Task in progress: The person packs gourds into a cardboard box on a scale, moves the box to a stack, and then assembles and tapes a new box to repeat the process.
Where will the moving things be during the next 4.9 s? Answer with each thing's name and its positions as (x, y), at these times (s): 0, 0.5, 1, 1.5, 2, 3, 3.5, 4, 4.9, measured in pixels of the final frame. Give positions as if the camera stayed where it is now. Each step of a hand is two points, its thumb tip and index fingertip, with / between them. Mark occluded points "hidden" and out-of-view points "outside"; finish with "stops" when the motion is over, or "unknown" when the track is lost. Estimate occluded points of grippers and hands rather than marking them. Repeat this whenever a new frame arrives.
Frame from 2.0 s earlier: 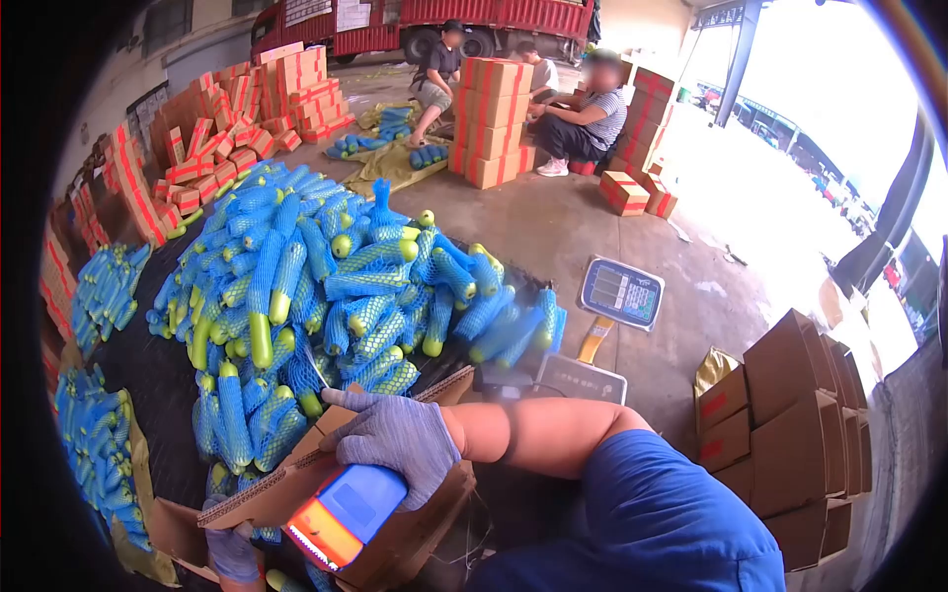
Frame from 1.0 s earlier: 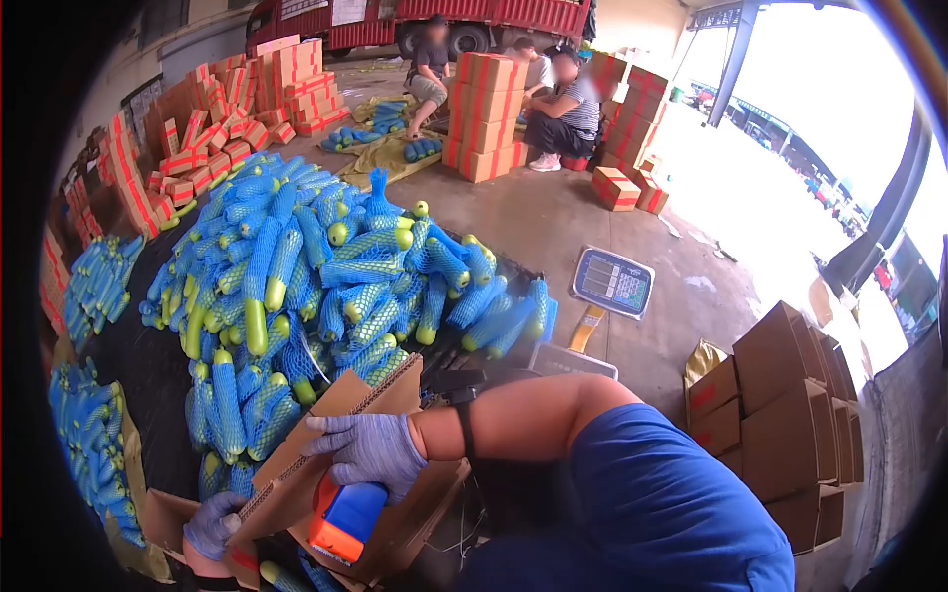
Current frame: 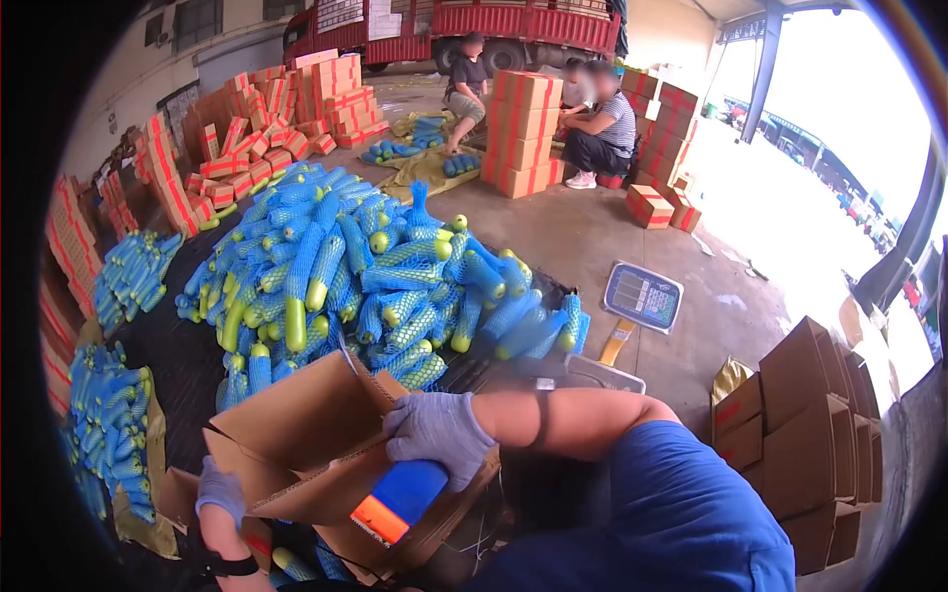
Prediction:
blue tape dispenser with red tape: (397, 500) (352, 417) (346, 358) (368, 426) (367, 415) (311, 460) (311, 459) (309, 463) (483, 377)
brown cardboard box: (311, 444) (340, 474) (344, 457) (353, 450) (361, 466) (333, 499) (376, 462) (349, 477) (362, 458)
left hand: (237, 476)/(233, 457) (332, 497)/(312, 486) (352, 462)/(328, 470) (294, 432)/(268, 393) (337, 483)/(316, 451) (276, 454)/(286, 455) (271, 505)/(276, 505) (276, 486)/(263, 470) (355, 481)/(319, 451)
right hand: (446, 484)/(407, 458) (370, 391)/(353, 413) (370, 357)/(353, 353) (402, 440)/(391, 406) (407, 429)/(382, 387) (362, 464)/(309, 452) (345, 464)/(310, 453) (333, 462)/(307, 455) (505, 376)/(480, 376)

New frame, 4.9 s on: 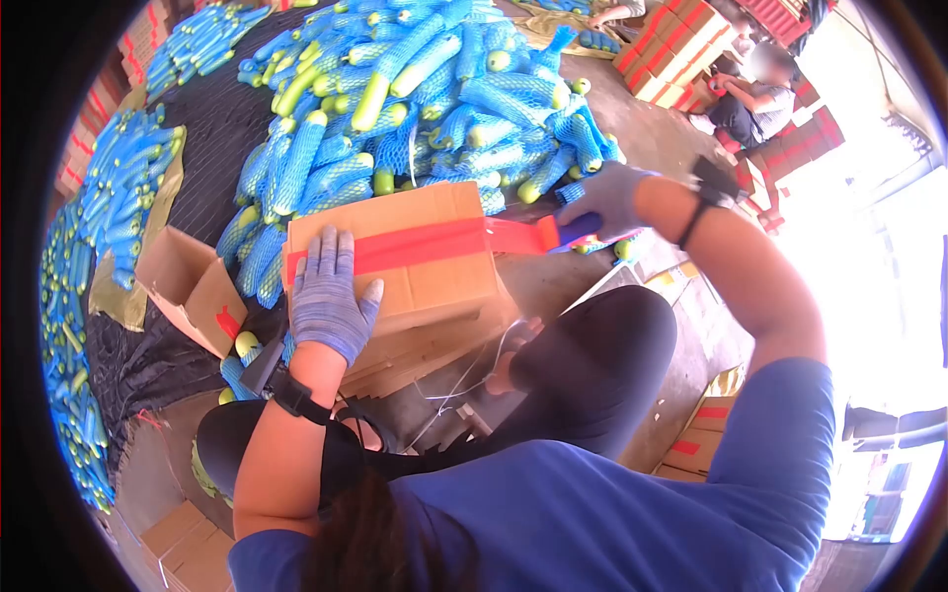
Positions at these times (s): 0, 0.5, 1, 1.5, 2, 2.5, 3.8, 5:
blue tape dispenser with red tape: (572, 232) (509, 262) (462, 184) (278, 111) (404, 198) (449, 246) (382, 286) (432, 209)
brown cardboard box: (397, 259) (372, 254) (369, 259) (247, 163) (166, 204) stops
brown cardboard box: (430, 348) (430, 348) (430, 348) (430, 348) (375, 284) (394, 275) (448, 233) (385, 280)
left hand: (374, 283)/(350, 233) (461, 283)/(476, 233) (309, 243)/(277, 223) (168, 222)/(121, 205) (310, 305)/(308, 310) (300, 317)/(300, 310) (275, 324)/(309, 296) (338, 312)/(312, 283)
right hand: (596, 244)/(568, 230) (497, 272)/(478, 251) (491, 152)/(468, 159) (314, 84)/(300, 72) (417, 172)/(407, 181) (450, 233)/(454, 240) (431, 300)/(404, 245) (472, 183)/(413, 203)

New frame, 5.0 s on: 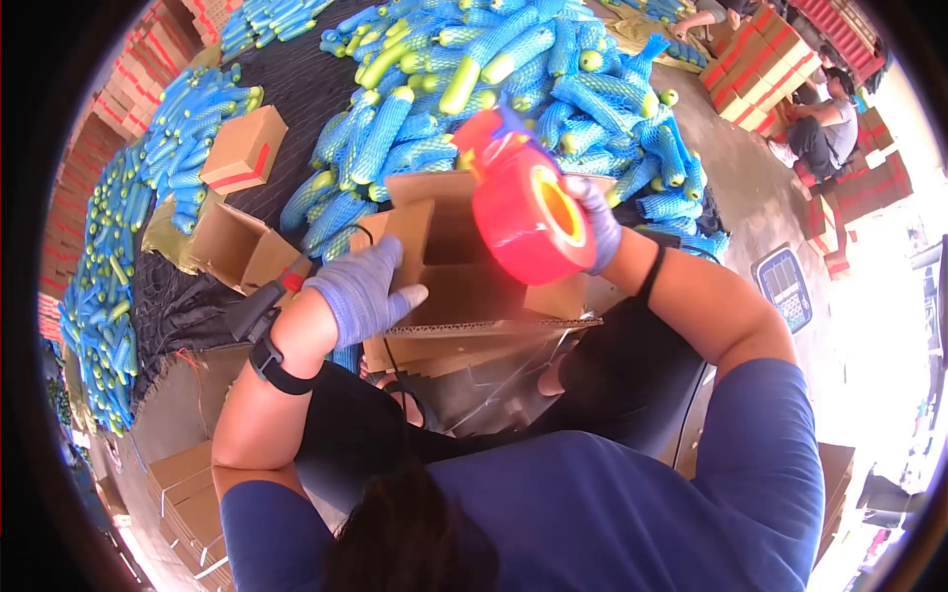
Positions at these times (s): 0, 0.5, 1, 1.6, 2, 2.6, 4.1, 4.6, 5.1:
blue tape dispenser with red tape: (526, 200) (573, 181) (552, 272) (564, 228) (521, 251) (505, 254) (703, 259) (618, 269) (650, 173)
brown cardboard box: (474, 263) (474, 265) (480, 276) (497, 279) (474, 296) (480, 289) (520, 274) (509, 266) (506, 260)
left hand: (414, 288)/(390, 254) (459, 288)/(424, 275) (475, 212)/(478, 149) (479, 292)/(476, 257) (455, 232)/(479, 249) (339, 250)/(349, 251) (483, 321)/(460, 248) (555, 329)/(569, 265) (522, 295)/(523, 234)
right hand: (571, 180)/(506, 191) (633, 195)/(585, 144) (591, 314)/(588, 244) (592, 280)/(585, 185) (569, 281)/(532, 225) (559, 298)/(517, 245) (737, 277)/(705, 253) (601, 279)/(582, 267) (656, 164)/(649, 159)

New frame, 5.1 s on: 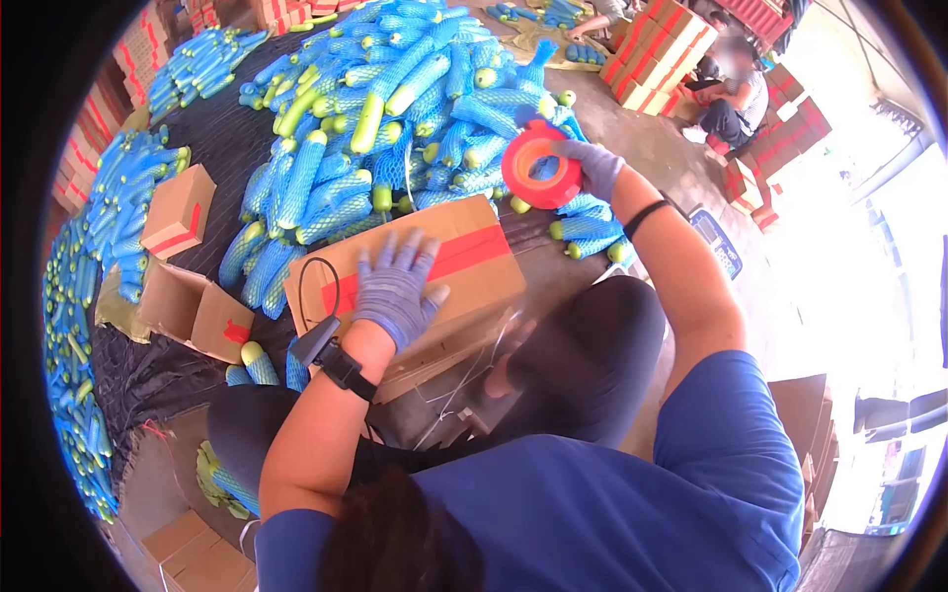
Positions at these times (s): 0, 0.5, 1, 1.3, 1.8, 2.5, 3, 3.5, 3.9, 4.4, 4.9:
blue tape dispenser with red tape: (541, 164) (390, 131) (426, 207) (465, 253) (453, 210) (393, 285) (419, 309) (457, 346) (386, 171) (366, 178) (392, 249)
brown cardboard box: (422, 269) (333, 210) (189, 228) stops
brown cardboard box: (437, 352) (437, 352) (393, 300) (393, 298) (369, 250) (391, 238) (387, 271) (336, 252) (346, 263) (340, 269) (357, 269)
left hand: (438, 294)/(428, 238) (240, 263)/(186, 251) (311, 333)/(296, 333) (329, 321)/(311, 329) (292, 321)/(301, 313) (282, 263)/(311, 269) (307, 288)/(300, 291) (239, 283)/(228, 264) (324, 316)/(302, 304) (338, 271)/(319, 283) (309, 209)/(307, 176)
right hand: (543, 154)/(539, 152) (421, 110)/(398, 107) (430, 203)/(434, 194) (471, 244)/(470, 249) (481, 217)/(475, 194) (434, 278)/(422, 253) (464, 292)/(445, 274) (506, 343)/(478, 305) (422, 155)/(391, 174) (395, 164)/(363, 168) (435, 255)/(406, 223)

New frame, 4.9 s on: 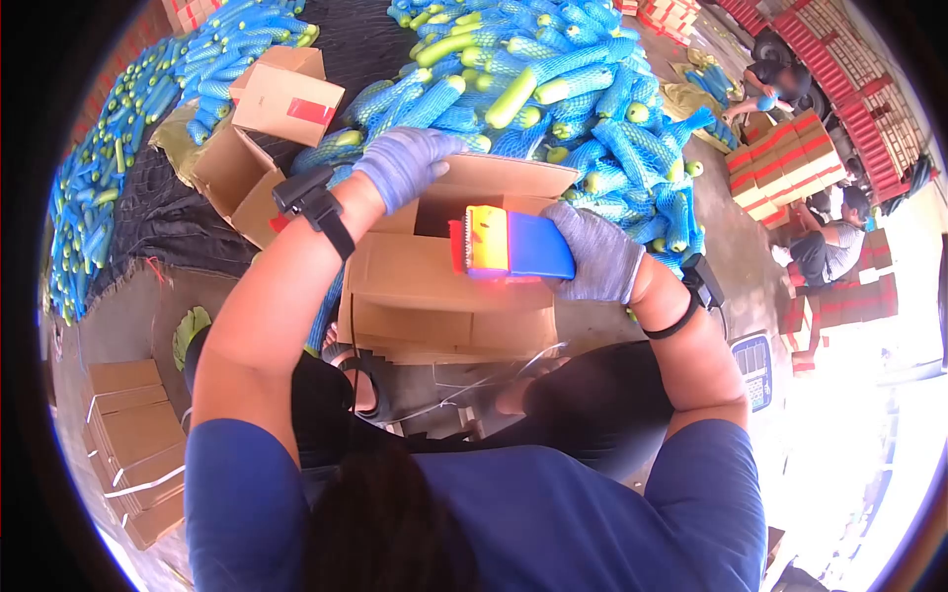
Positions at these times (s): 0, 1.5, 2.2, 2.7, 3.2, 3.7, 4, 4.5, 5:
blue tape dispenser with red tape: (512, 246) (453, 209) (423, 213) (437, 218) (645, 267) (564, 275) (610, 199) (512, 159) (498, 180)
brown cardboard box: (452, 237) (465, 251) (470, 249) (469, 255) (453, 242) (437, 243) (454, 242) (426, 197) (365, 36)
brown cardboard box: (452, 332) (452, 332) (452, 332) (452, 332) (452, 332) (452, 332) (452, 332) (452, 332) (443, 264)
left hand: (441, 156)/(458, 123) (398, 190)/(403, 193) (363, 238)/(355, 227) (403, 233)/(376, 179) (424, 262)/(424, 208) (510, 297)/(539, 264) (497, 260)/(513, 219) (329, 149)/(299, 139) (363, 248)/(364, 236)
right hand: (551, 274)/(540, 229) (494, 260)/(465, 196) (456, 236)/(426, 207) (482, 245)/(443, 213) (663, 284)/(642, 264) (544, 280)/(522, 255) (619, 200)/(610, 171) (546, 144)/(521, 130) (516, 176)/(513, 167)

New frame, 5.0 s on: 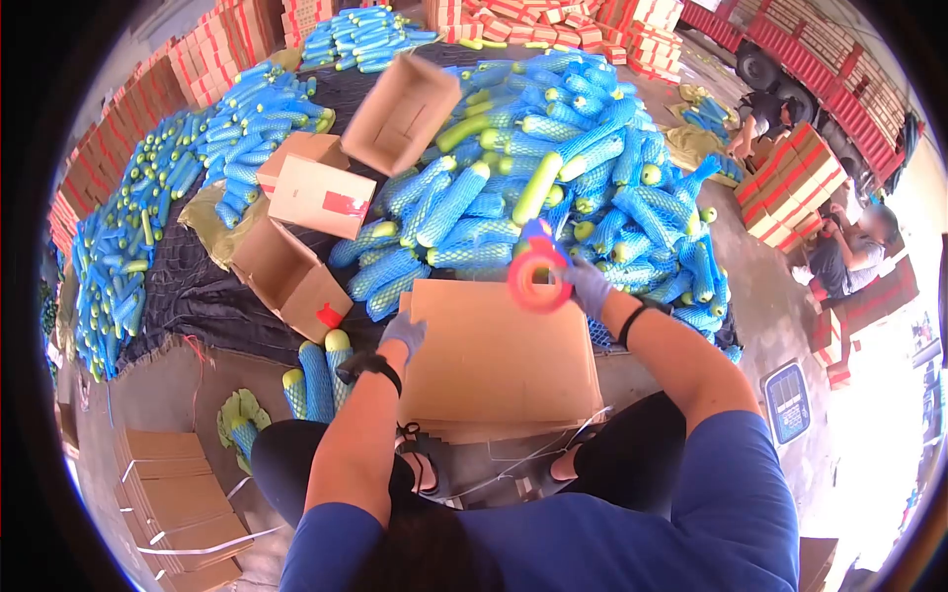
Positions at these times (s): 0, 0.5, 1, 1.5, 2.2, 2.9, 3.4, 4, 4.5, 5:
blue tape dispenser with red tape: (539, 271) (573, 333) (607, 315) (554, 370) (561, 416) (646, 398) (558, 324) (599, 300) (577, 355) (586, 339)
brown cardboard box: (496, 352) (495, 361) (496, 326) (498, 333) (501, 363) (513, 346) (500, 340) (508, 332) (514, 336) (517, 347)
left hand: (413, 339)/(412, 327) (420, 348)/(407, 346) (403, 325)/(407, 319) (432, 356)/(425, 340) (460, 366)/(449, 347) (457, 354)/(439, 349) (480, 372)/(468, 337) (514, 351)/(485, 356) (488, 293)/(510, 259) (486, 359)/(495, 343)
right hand: (556, 266)/(551, 256) (577, 341)/(577, 334) (621, 320)/(619, 300) (577, 358)/(572, 331) (579, 389)/(568, 374) (648, 413)/(620, 369) (586, 330)/(547, 319) (629, 316)/(597, 271) (609, 365)/(603, 329) (604, 364)/(606, 297)

